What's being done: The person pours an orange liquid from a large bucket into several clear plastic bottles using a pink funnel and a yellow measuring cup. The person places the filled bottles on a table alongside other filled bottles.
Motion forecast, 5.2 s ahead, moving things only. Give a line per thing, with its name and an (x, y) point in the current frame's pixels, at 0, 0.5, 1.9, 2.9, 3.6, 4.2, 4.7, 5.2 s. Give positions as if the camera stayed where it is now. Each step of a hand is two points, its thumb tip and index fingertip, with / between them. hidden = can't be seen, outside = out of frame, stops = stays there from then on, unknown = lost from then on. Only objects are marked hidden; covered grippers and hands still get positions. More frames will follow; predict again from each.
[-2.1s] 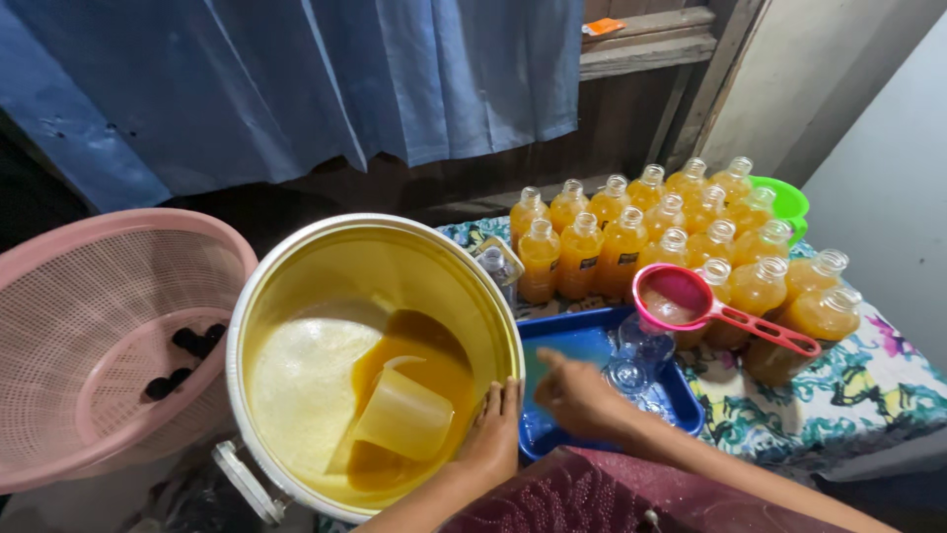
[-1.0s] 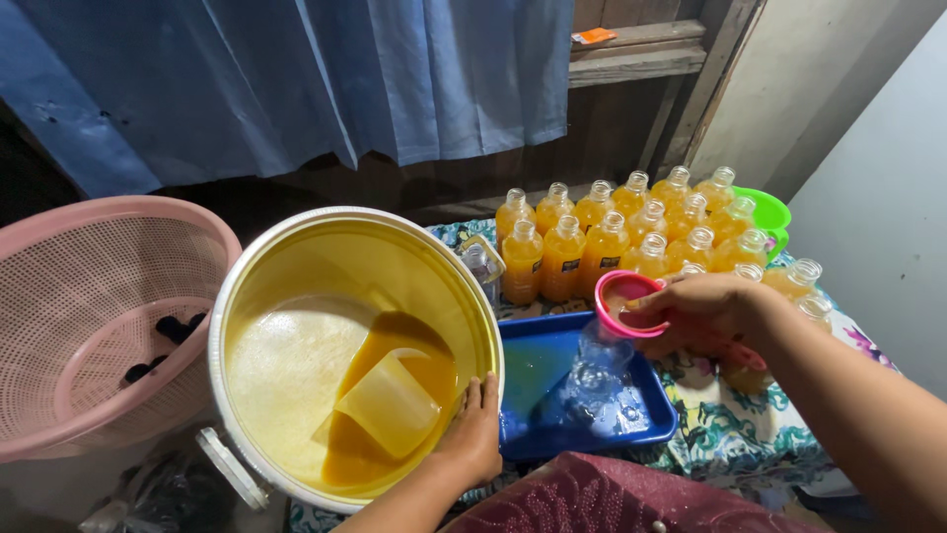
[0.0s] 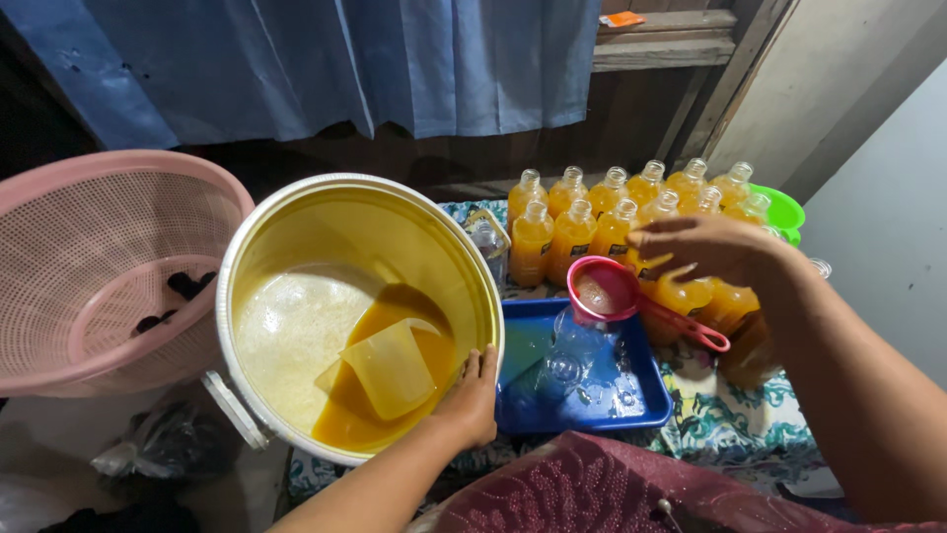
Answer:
yellow measuring cup: (389, 367) (389, 367) (386, 355) (364, 380) (446, 274) (644, 194) (712, 218) (711, 247)
left hand: (484, 419)/(485, 344) (487, 428)/(484, 353) (502, 396)/(489, 357) (511, 404)/(496, 381) (492, 404)/(481, 332) (487, 406)/(481, 340) (484, 413)/(481, 341) (482, 413)/(480, 341)
right hand: (638, 236)/(638, 236) (464, 316)/(459, 307) (394, 326)/(393, 314) (396, 357)/(391, 352) (516, 237)/(509, 232) (747, 144)/(736, 144) (812, 159)/(794, 160) (791, 221)/(770, 210)

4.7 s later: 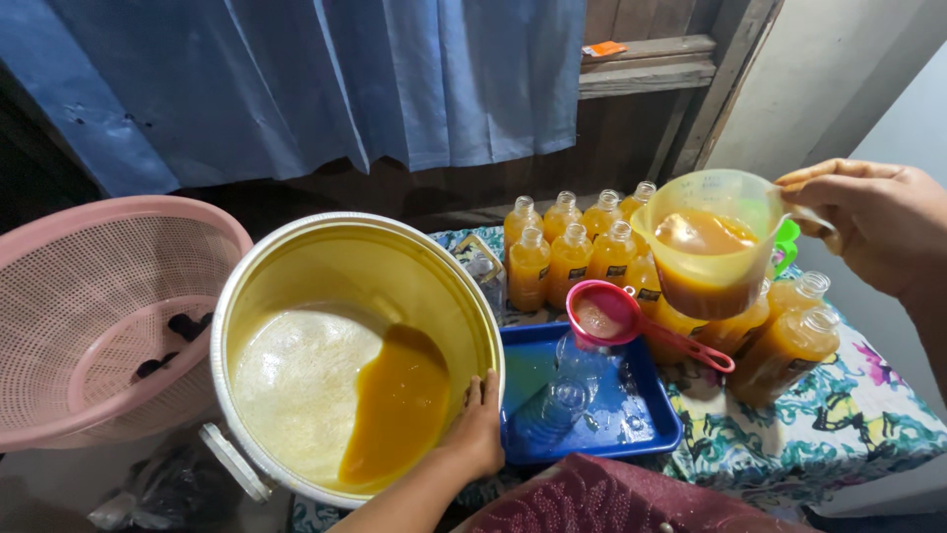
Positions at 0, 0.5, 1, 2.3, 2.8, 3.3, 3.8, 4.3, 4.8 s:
yellow measuring cup: (709, 243) (710, 270) (688, 284) (684, 282) stops
right hand: (804, 182)/(786, 183) (788, 242)/(767, 232) (749, 230)/(742, 230) (724, 226)/(725, 232) (721, 226)/(725, 227) (714, 227)/(720, 225) (713, 227)/(717, 225) stops

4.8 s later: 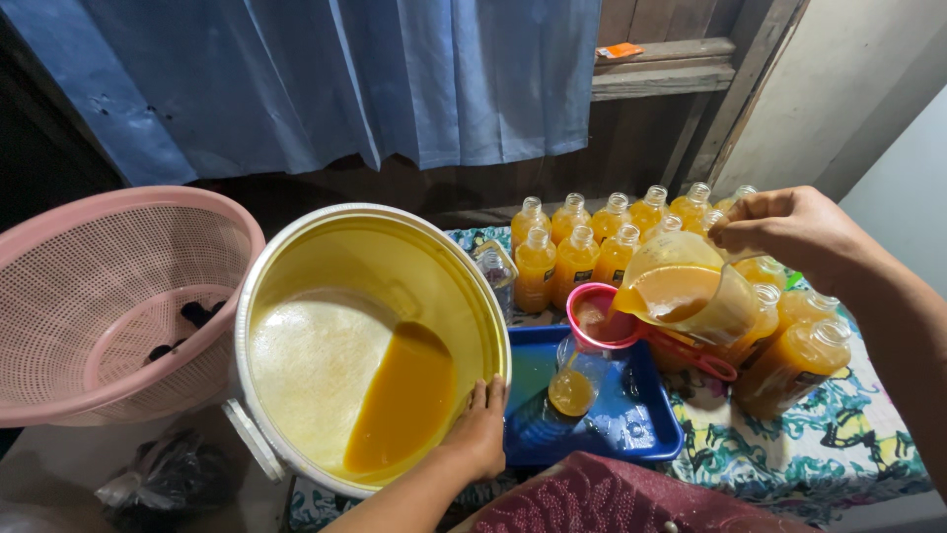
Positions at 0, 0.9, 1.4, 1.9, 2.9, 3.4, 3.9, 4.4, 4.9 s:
right hand: (716, 233)/(724, 230) (714, 234)/(719, 229) (713, 235)/(718, 230) (711, 233)/(712, 230) (710, 234)/(709, 230) stops

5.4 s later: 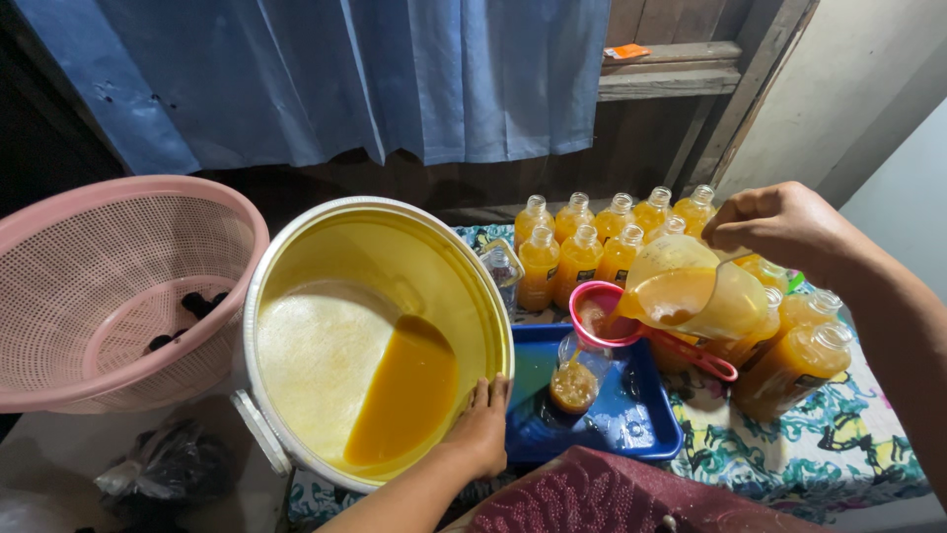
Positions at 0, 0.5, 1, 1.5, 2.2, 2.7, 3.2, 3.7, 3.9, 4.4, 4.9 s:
yellow measuring cup: (691, 289) (694, 290) (695, 289) (694, 289) (650, 187) (442, 308) (428, 354) (417, 370) (423, 365) (460, 354) (468, 353)
right hand: (716, 237)/(710, 234) (717, 237)/(713, 235) (715, 236)/(711, 233) (713, 235)/(709, 233) (744, 151)/(725, 137) (464, 275)/(472, 269) (444, 330)/(454, 326) (436, 350)/(443, 348) (448, 351)/(456, 343) (496, 341)/(506, 331) (510, 337)/(510, 322)

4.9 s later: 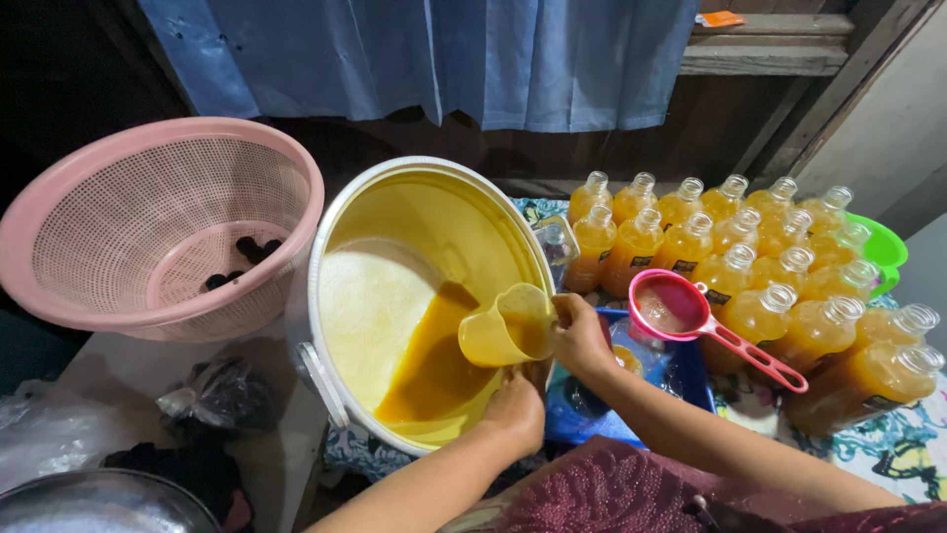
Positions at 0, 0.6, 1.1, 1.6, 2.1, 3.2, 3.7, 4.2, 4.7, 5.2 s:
large metal bucket with yellow interior: (429, 305) (422, 302) (420, 304) (419, 305) (412, 306) (410, 308) (407, 308) (414, 310) (419, 312) (407, 312)
yellow measuring cup: (506, 327) (504, 326) (500, 328) (518, 279) (587, 366) (581, 389) (580, 368) stops
left hand: (528, 423)/(516, 379) (523, 394)/(526, 387) (523, 397)/(526, 401) (529, 386)/(526, 383) (525, 386)/(523, 380) (517, 400)/(517, 370) (520, 393)/(517, 375) (535, 417)/(513, 349) (346, 202)/(314, 147) (293, 233)/(292, 227)
right hand: (552, 316)/(554, 301) (544, 319)/(554, 308) (540, 307)/(542, 304) (567, 250)/(571, 256) (634, 354)/(644, 354) (611, 385)/(632, 371) (549, 410)/(536, 383) (526, 401)/(524, 382) (518, 400)/(523, 379) (524, 376)/(523, 354)

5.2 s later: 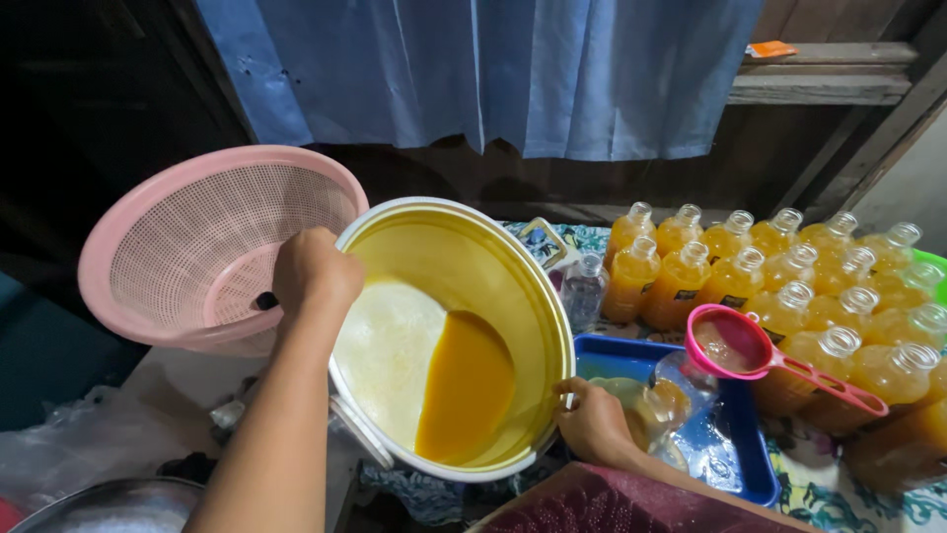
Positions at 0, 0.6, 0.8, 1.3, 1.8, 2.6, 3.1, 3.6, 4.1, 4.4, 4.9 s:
yellow measuring cup: (624, 403) (624, 403) (624, 403) (624, 403) (624, 403) (624, 403) (624, 403) (624, 403) (624, 403) (624, 403) (647, 421)
clear plastic bag of black items: (232, 415) (232, 415) (232, 415) (232, 415) (274, 404) hidden hidden hidden hidden hidden hidden
left hand: (343, 260)/(342, 254) (343, 263)/(345, 261) (357, 268)/(353, 258) (302, 318)/(297, 323) (322, 420)/(304, 409) (350, 400)/(365, 418) (322, 380)/(354, 397) (271, 320)/(268, 351) (569, 278)/(558, 282) (635, 346)/(620, 346) (637, 368)/(620, 367)
right hand: (563, 409)/(562, 386) (465, 355)/(469, 348) (374, 403)/(387, 355) (363, 418)/(354, 392) (366, 408)/(357, 383) (378, 412)/(367, 381) (382, 396)/(385, 390) (487, 374)/(481, 376) (617, 375)/(608, 363) (794, 336)/(795, 324) (675, 453)/(692, 449)

